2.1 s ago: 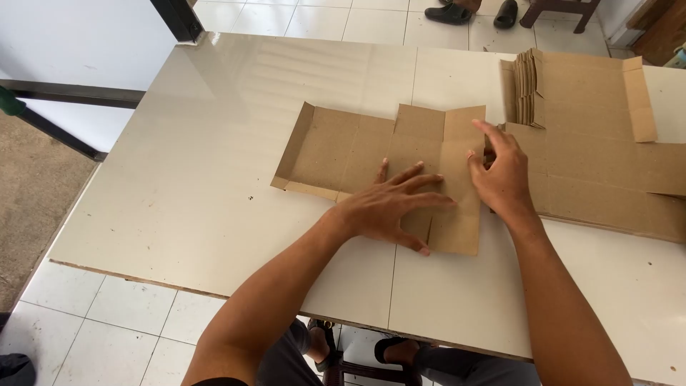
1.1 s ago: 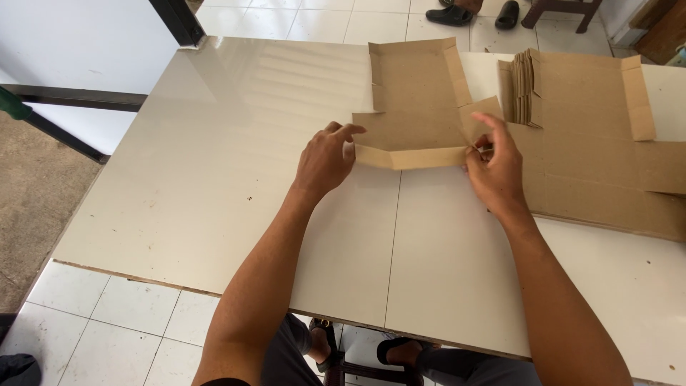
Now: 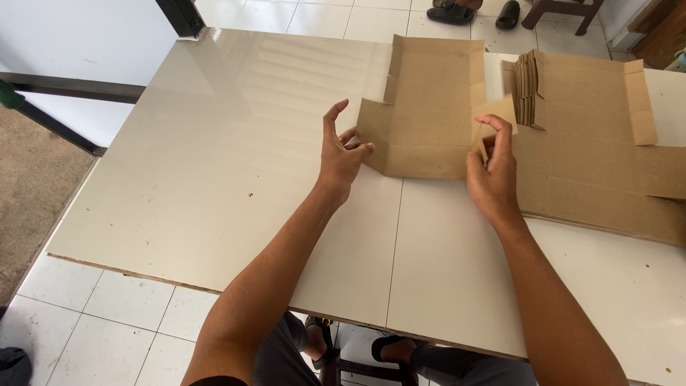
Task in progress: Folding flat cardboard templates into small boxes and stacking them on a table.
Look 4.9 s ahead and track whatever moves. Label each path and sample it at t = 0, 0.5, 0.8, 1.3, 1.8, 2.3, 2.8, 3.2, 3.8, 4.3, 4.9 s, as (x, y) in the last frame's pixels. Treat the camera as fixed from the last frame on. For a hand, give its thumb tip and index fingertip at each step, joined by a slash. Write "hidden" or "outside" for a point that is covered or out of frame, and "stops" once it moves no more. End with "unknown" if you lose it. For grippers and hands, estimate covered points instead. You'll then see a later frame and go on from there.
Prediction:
brown cardboard box template: (431, 114) (427, 116) (432, 114) (421, 120) (416, 128) (420, 128) (413, 129) (413, 137) stops
left hand: (372, 147)/(346, 102) (380, 143)/(383, 116) (382, 169)/(385, 107) (366, 131)/(377, 111) (374, 125)/(369, 122) (384, 124)/(378, 105) (392, 141)/(386, 118) (386, 137)/(390, 129) (381, 142)/(379, 130) (373, 140)/(347, 124) (363, 146)/(365, 163)
right hand: (477, 162)/(480, 123) (473, 161)/(479, 130) (473, 159)/(492, 133) (472, 136)/(477, 130) (455, 142)/(474, 144) (467, 133)/(486, 129) (458, 140)/(465, 146) (453, 146)/(453, 136) (449, 160)/(461, 137) (451, 156)/(448, 137) (452, 159)/(464, 137)

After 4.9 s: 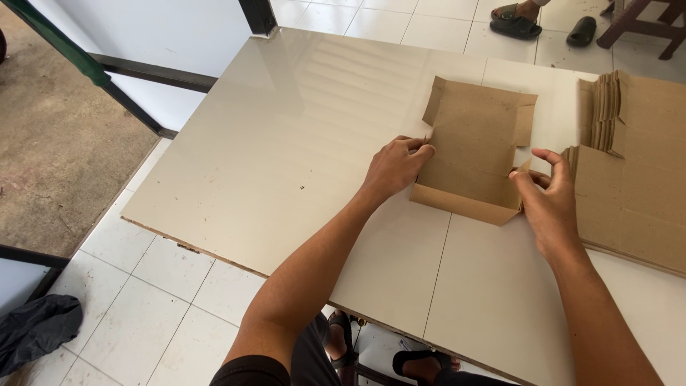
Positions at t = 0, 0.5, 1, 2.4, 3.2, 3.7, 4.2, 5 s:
brown cardboard box template: (475, 151) (475, 151) (490, 139) (489, 153) (485, 148) (484, 145) (483, 143) (481, 140)
left hand: (424, 151)/(422, 168) (425, 144)/(423, 173) (441, 147)/(436, 123) (443, 157)/(441, 104) (428, 131)/(434, 111) (457, 158)/(459, 115) (472, 191)/(466, 124) (468, 185)/(457, 124)
right hand: (516, 174)/(532, 153) (519, 172)/(505, 165) (520, 170)/(515, 160) (523, 162)/(544, 148) (503, 164)/(528, 153) (480, 202)/(510, 156) (491, 187)/(500, 157) (497, 172)/(509, 148)

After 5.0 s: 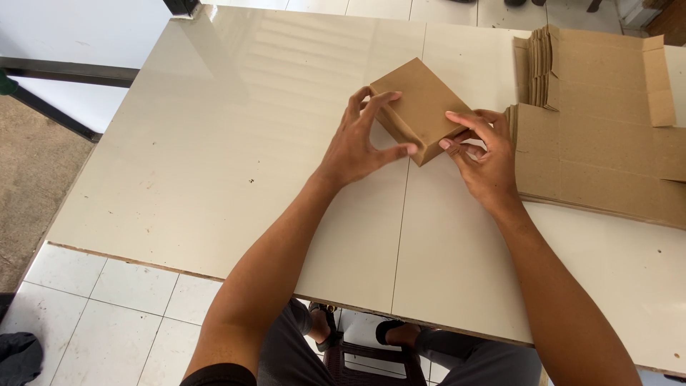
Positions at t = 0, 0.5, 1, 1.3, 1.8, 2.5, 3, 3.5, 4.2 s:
brown cardboard box template: (421, 108) (419, 110) (394, 90) (322, 65) (232, 36) (209, 16) stops
left hand: (415, 156)/(397, 95) (423, 165)/(403, 95) (411, 143)/(376, 84) (348, 102)/(305, 61) (257, 57)/(213, 29) (243, 34)/(188, 10) (268, 87)/(224, 48) (390, 124)/(407, 111) (389, 128)/(400, 113)
right hand: (443, 139)/(451, 114) (455, 133)/(454, 106) (452, 157)/(476, 98) (449, 159)/(464, 106) (446, 154)/(452, 114) (443, 153)/(447, 118) (454, 158)/(457, 121) (497, 137)/(515, 118) (553, 125)/(543, 150)

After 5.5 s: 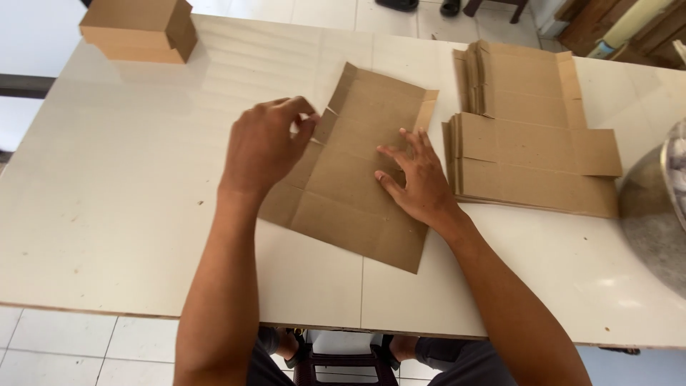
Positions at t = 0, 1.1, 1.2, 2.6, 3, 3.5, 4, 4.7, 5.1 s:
brown cardboard box template: (359, 169) (339, 138) (338, 136) (361, 137) (366, 143) (358, 144) (336, 147) (379, 132) (380, 135)
left hand: (312, 124)/(313, 122) (360, 154)/(339, 129) (355, 151)/(345, 128) (383, 175)/(389, 178) (358, 157)/(364, 133) (357, 159)/(370, 141) (354, 163)/(363, 137) (378, 168)/(393, 162) (390, 179)/(384, 182)
right hand: (377, 176)/(378, 151) (391, 164)/(381, 148) (411, 151)/(400, 137) (468, 138)/(492, 103) (481, 143)/(504, 107) (479, 123)/(473, 103) (390, 165)/(385, 143) (447, 134)/(474, 98) (461, 126)/(469, 102)

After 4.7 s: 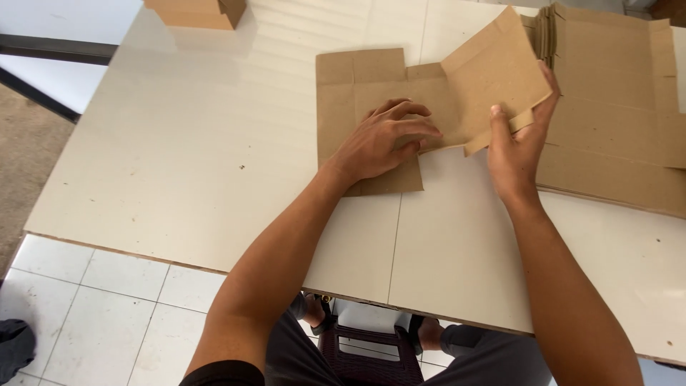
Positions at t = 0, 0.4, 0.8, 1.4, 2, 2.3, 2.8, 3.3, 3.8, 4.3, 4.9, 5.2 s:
brown cardboard box template: (423, 109) (422, 113) (413, 114) (395, 109) (414, 119) (417, 125) (372, 127) (374, 133) (381, 134) (401, 134) (426, 126) (440, 114)
left hand: (419, 143)/(436, 138) (431, 155)/(424, 159) (417, 143)/(419, 136) (405, 131)/(407, 105) (421, 168)/(434, 136) (426, 177)/(439, 142) (374, 112)/(386, 104) (370, 100)/(384, 102) (399, 127)/(426, 128) (343, 97)/(338, 78) (341, 99)/(306, 75) (347, 101)/(321, 77)
right hand: (501, 108)/(540, 66) (519, 99)/(532, 72) (503, 110)/(528, 72) (503, 114)/(524, 85) (539, 92)/(527, 85) (527, 89)/(517, 84) (424, 153)/(413, 141) (428, 153)/(418, 140) (494, 99)/(473, 96) (499, 121)/(508, 88) (529, 105)/(545, 74) (552, 97)/(585, 58)

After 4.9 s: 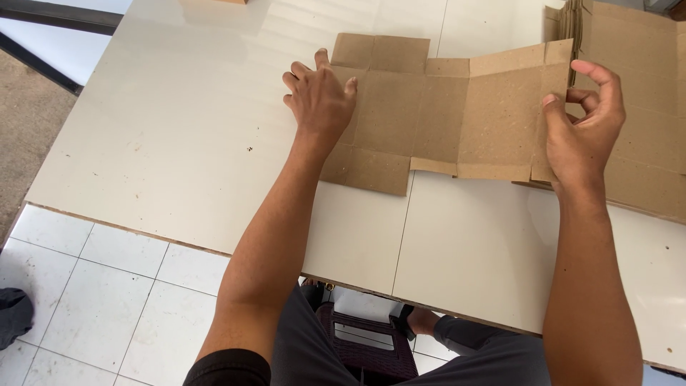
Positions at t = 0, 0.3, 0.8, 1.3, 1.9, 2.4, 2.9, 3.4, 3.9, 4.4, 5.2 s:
brown cardboard box template: (442, 116) (457, 104) (476, 110) (434, 105) (433, 111) (443, 113) (440, 113) (442, 119) (447, 116) (455, 119) (437, 114)
left hand: (355, 82)/(320, 55) (361, 85)/(335, 57) (398, 115)/(354, 71) (386, 105)/(363, 73) (396, 65)/(394, 76) (442, 131)/(446, 96) (436, 96)/(437, 61) (452, 63)/(441, 32) (434, 129)/(435, 97) (416, 229)/(426, 189) (373, 157)/(381, 133)
right hand: (553, 100)/(574, 67) (577, 92)/(616, 53) (591, 93)/(625, 55) (496, 119)/(480, 110) (443, 152)/(444, 121) (435, 152)/(437, 124) (434, 153)/(441, 119) (439, 158)/(441, 121) stops

